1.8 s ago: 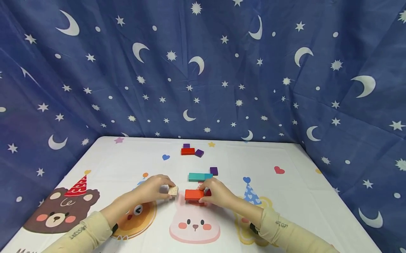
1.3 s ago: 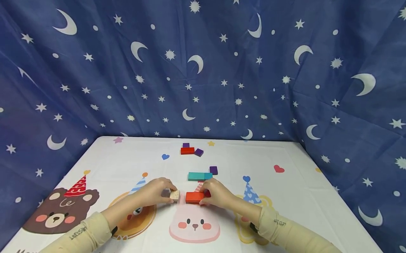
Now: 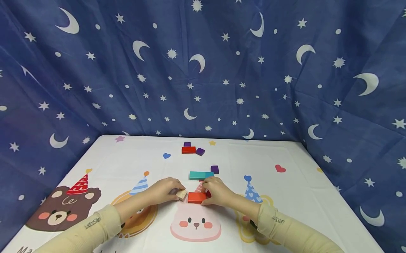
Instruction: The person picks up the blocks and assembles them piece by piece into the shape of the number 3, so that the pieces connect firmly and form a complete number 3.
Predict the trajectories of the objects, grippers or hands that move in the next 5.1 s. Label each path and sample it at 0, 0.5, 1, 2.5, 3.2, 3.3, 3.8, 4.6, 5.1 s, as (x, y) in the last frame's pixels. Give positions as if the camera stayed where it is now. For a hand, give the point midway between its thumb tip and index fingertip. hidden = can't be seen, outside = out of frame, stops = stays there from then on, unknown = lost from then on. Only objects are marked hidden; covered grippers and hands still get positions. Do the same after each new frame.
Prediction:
left hand: (182, 195) (183, 194) (184, 194) (190, 178) (193, 173) stops
right hand: (201, 200) (201, 199) (202, 200) (205, 181) (207, 170) (207, 168) (207, 160) (204, 148) (202, 148)

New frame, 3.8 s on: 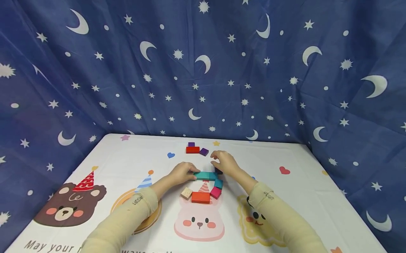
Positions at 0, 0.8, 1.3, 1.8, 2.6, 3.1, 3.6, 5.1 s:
small purple block: (204, 152) (204, 152) (204, 152) (204, 151) (204, 152) (206, 152) (209, 153) (216, 162)
right hand: (211, 160) (208, 149) (205, 148) (204, 151) (204, 153) (207, 154) (210, 154) (218, 161)

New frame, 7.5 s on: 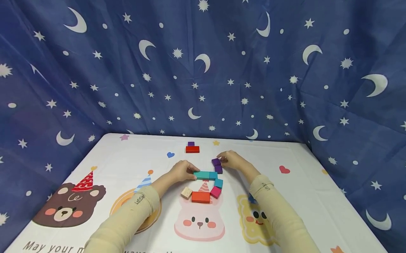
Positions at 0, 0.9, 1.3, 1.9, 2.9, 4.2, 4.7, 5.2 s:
red rectangular block: (192, 149) (192, 149) (192, 149) (192, 149) (193, 150) (207, 154) (219, 152) (227, 151)
left hand: (198, 176) (192, 159) (184, 152) (180, 151) (182, 158) (184, 139) (194, 140) (192, 146)
right hand: (219, 162) (221, 158) (218, 154) (203, 149) (197, 152) (212, 154) (224, 155) (231, 156)

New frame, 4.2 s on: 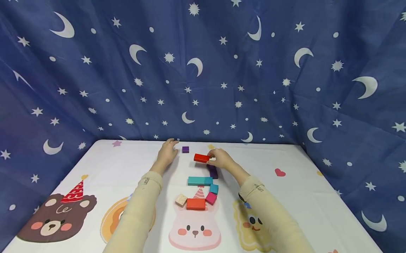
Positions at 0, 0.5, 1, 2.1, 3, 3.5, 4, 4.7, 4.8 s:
red rectangular block: (202, 159) (214, 157) (222, 156) (217, 151) (219, 151) (211, 149) (203, 150) (197, 155) (197, 155)
small purple block: (185, 150) (185, 150) (186, 152) (181, 156) (176, 167) (174, 165) (172, 165) (167, 169) (166, 170)
left hand: (178, 145) (188, 144) (186, 151) (184, 156) (177, 167) (174, 166) (172, 166) (168, 170) (168, 171)
right hand: (207, 159) (218, 159) (226, 160) (221, 155) (221, 154) (213, 154) (206, 153) (200, 156) (200, 157)

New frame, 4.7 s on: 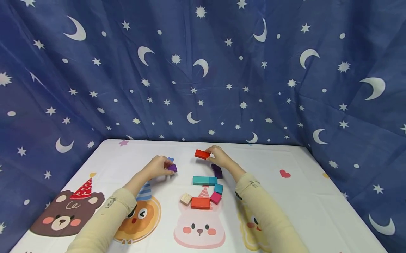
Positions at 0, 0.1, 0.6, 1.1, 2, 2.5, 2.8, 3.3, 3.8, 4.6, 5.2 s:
red rectangular block: (202, 155) (202, 155) (202, 162) stops
small purple block: (173, 168) (172, 168) (174, 169) (175, 169) (183, 164) (189, 165) (190, 163) stops
left hand: (173, 169) (173, 170) (174, 171) (175, 171) (184, 166) (189, 166) (191, 165) (192, 164) (193, 163) stops

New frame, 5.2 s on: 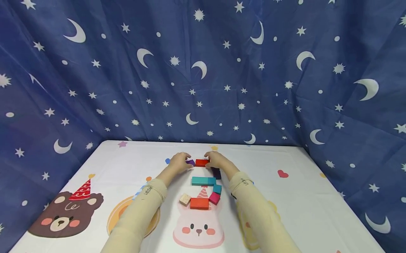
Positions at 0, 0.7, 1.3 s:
left hand: (191, 162) (181, 160) (178, 160)
right hand: (204, 162) (211, 159) (219, 155)

